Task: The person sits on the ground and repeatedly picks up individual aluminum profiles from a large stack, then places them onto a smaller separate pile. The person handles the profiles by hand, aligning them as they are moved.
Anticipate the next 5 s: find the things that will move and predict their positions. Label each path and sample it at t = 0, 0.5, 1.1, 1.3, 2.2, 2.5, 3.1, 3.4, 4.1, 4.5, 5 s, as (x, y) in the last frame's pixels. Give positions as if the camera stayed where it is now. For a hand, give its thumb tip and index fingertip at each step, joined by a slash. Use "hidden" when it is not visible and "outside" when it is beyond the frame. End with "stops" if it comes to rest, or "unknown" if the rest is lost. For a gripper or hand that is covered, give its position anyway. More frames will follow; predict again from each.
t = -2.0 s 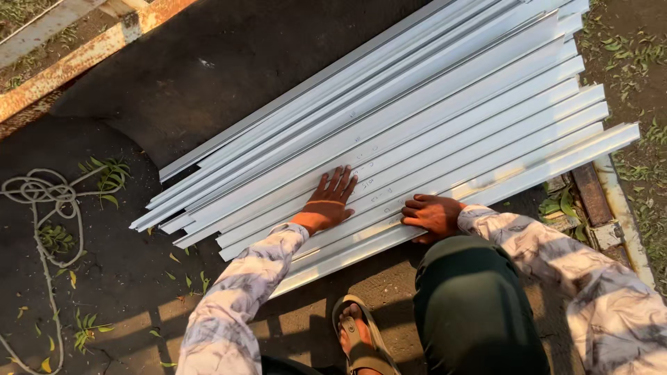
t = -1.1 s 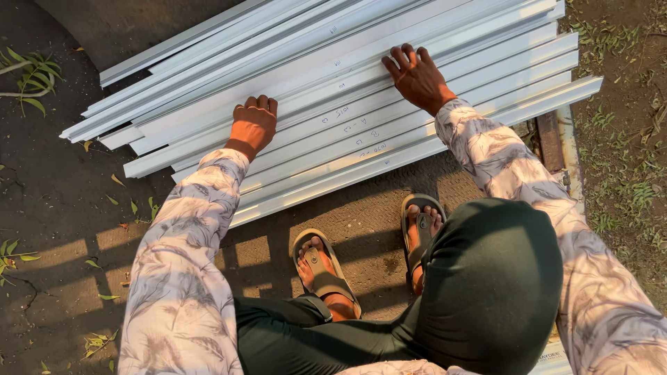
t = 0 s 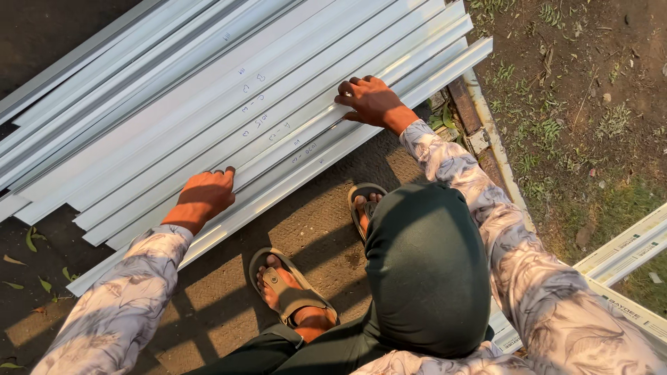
white aluminum profile: (283, 149) (298, 145) (304, 135) stops
white aluminum profile: (240, 71) (240, 71) (240, 71) (237, 56) (256, 80) (275, 110) (286, 120) stops
long white aluminum profile: hidden hidden hidden hidden hidden hidden hidden hidden (168, 56) (165, 57) (157, 46)
left hand: (226, 193)/(225, 178) (246, 196)/(239, 182) (234, 177)/(226, 167) (167, 119)/(166, 106) (173, 136)/(171, 129) (197, 164)/(194, 141) (232, 180)/(224, 162) (234, 178)/(227, 164) (155, 96)/(146, 61) (152, 111)/(136, 62) (159, 110)/(128, 49)
right hand: (341, 118)/(333, 99) (356, 119)/(345, 102) (345, 107)/(348, 95) (277, 49)/(269, 23) (275, 49)/(248, 23) (312, 105)/(298, 77) (329, 113)/(327, 91) (326, 103)/(331, 90) stops

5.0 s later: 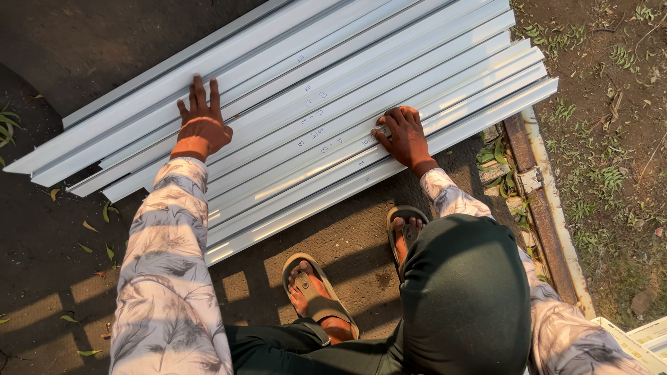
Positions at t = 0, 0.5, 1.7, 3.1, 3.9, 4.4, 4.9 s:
white aluminum profile: (287, 79) (287, 79) (334, 132) (331, 138) stops
white aluminum profile: hidden hidden (286, 93) (286, 93) (284, 98) (261, 109) (400, 46)
long white aluminum profile: (235, 73) (239, 67) (253, 61) stops
left hand: (226, 125)/(211, 72) (221, 114)/(205, 80) (289, 161)/(288, 137) (295, 163)/(299, 144) (269, 124)/(259, 93) (251, 99)/(244, 101) (390, 31)/(370, 81)
right hand: (375, 132)/(381, 123) (375, 131)/(381, 124) (361, 111)/(362, 95) (381, 112)/(388, 97) (386, 116)/(388, 104) (386, 116)/(389, 101) (320, 148)/(320, 88)

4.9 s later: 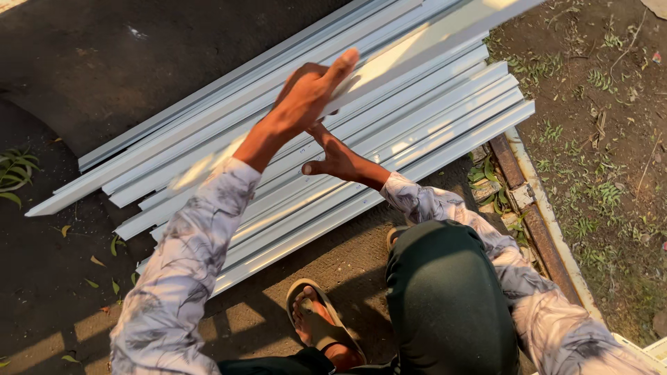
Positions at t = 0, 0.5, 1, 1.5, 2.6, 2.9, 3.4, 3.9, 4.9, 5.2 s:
white aluminum profile: (360, 73) (272, 69) (300, 141) (307, 145) (296, 141) (300, 144) (309, 141) stops
white aluminum profile: hidden hidden (310, 107) (310, 107) (310, 107) (310, 107) (310, 107) (310, 107) (299, 118) (300, 120)
long white aluminum profile: (240, 102) (240, 102) (240, 102) (240, 102) (240, 102) (240, 102) (240, 102) (237, 92) (254, 95) (254, 95)
left hand: (349, 61)/(340, 106) (100, 0)/(131, 21) (219, 179)/(210, 202) (246, 192)/(235, 177) (228, 191)/(224, 168) (233, 192)/(231, 172) (245, 187)/(241, 169) (213, 117)/(203, 103) (285, 136)/(301, 122) (280, 141)/(294, 129)
right hand: (302, 170)/(301, 117) (352, 115)/(358, 73) (361, 132)/(352, 104) (376, 118)/(371, 97) (353, 119)/(344, 97) (360, 117)/(349, 100) (367, 111)/(360, 95) (361, 117)/(364, 96) (357, 115)/(363, 79) (355, 115)/(359, 80)

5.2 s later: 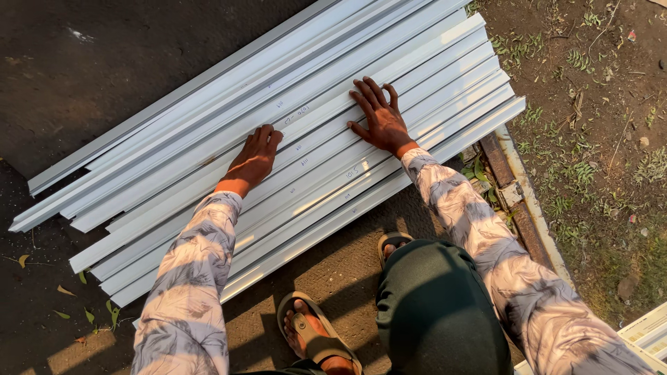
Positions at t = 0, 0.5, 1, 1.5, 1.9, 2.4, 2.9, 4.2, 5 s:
long white aluminum profile: (235, 104) (235, 104) (235, 104) (235, 104) (232, 111) (228, 111) (270, 120) (275, 102) (275, 102)
white aluminum profile: (276, 105) (276, 105) (276, 105) (276, 105) (276, 105) (276, 105) (276, 105) (242, 103) (148, 78)
left hand: (266, 152)/(280, 139) (269, 157)/(274, 135) (277, 143)/(277, 121) (275, 129)/(271, 113) (206, 124)/(187, 117) (204, 114)/(204, 114) (259, 130)/(246, 120) (250, 124)/(239, 94) (129, 81)/(127, 59)
right hand: (343, 122)/(346, 86) (345, 119)/(347, 95) (344, 120)/(346, 95) (343, 120)/(345, 94) (344, 121)/(345, 97) (346, 117)/(346, 95) (345, 116)/(345, 93) (346, 112)/(347, 92) (444, 39)/(460, 5)

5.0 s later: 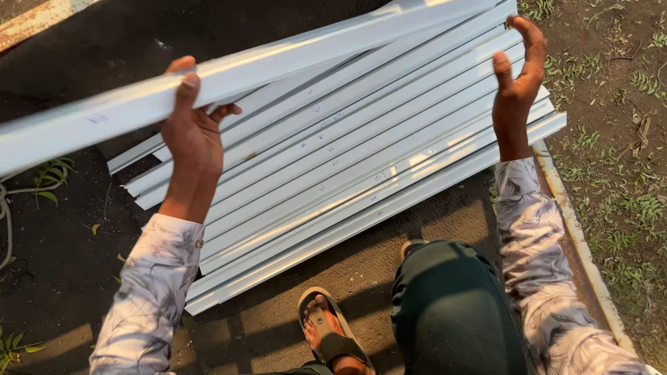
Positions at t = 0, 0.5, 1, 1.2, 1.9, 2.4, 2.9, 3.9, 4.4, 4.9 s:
white aluminum profile: (208, 83) (260, 112) (307, 115) (311, 113) (315, 119) (310, 120) stops
white aluminum profile: (300, 71) (300, 71) (300, 71) (300, 71) (300, 71) (300, 71) (300, 71) (302, 67) (297, 83) (315, 93)
grey-white aluminum profile: (269, 72) (269, 72) (269, 72) (269, 72) (269, 72) (269, 72) (266, 58) (307, 51) (324, 53) (324, 53)
left hand: (194, 85)/(194, 68) (299, 147)/(290, 146) (221, 156)/(220, 138) (232, 163)/(232, 142) (241, 166)/(243, 147) (232, 162)/(229, 159) (233, 99)/(215, 87) (245, 111)/(222, 89) (239, 118)/(224, 113) (267, 141)/(260, 119)
right hand: (480, 57)/(498, 24) (346, 119)/(334, 91) (375, 92)/(358, 71) (383, 83)/(373, 65) (387, 81)/(380, 71) (372, 77)/(373, 75) (361, 82)/(367, 70) stops

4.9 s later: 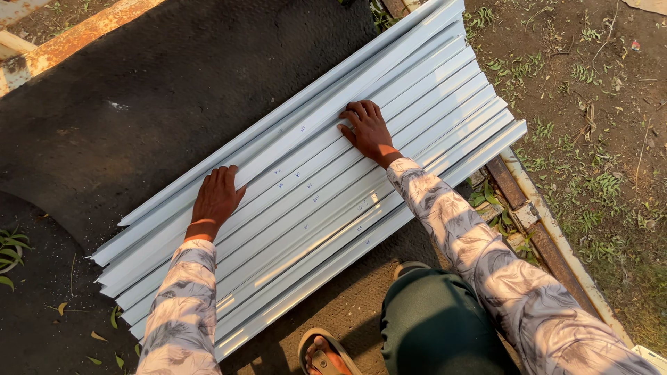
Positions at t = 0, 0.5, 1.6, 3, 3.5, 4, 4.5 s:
grey-white aluminum profile: (292, 106) (292, 106) (272, 116) (268, 135) (273, 138) (268, 140) (263, 135)
left hand: (244, 188)/(234, 169) (235, 193)/(231, 168) (212, 162)/(196, 156) (194, 205)/(172, 189) (200, 207)/(178, 193) (201, 209)/(188, 187) (186, 201)/(178, 180)
right hand: (333, 122)/(337, 112) (330, 124)/(335, 87) (329, 130)/(329, 99) (331, 132)/(331, 101) stops

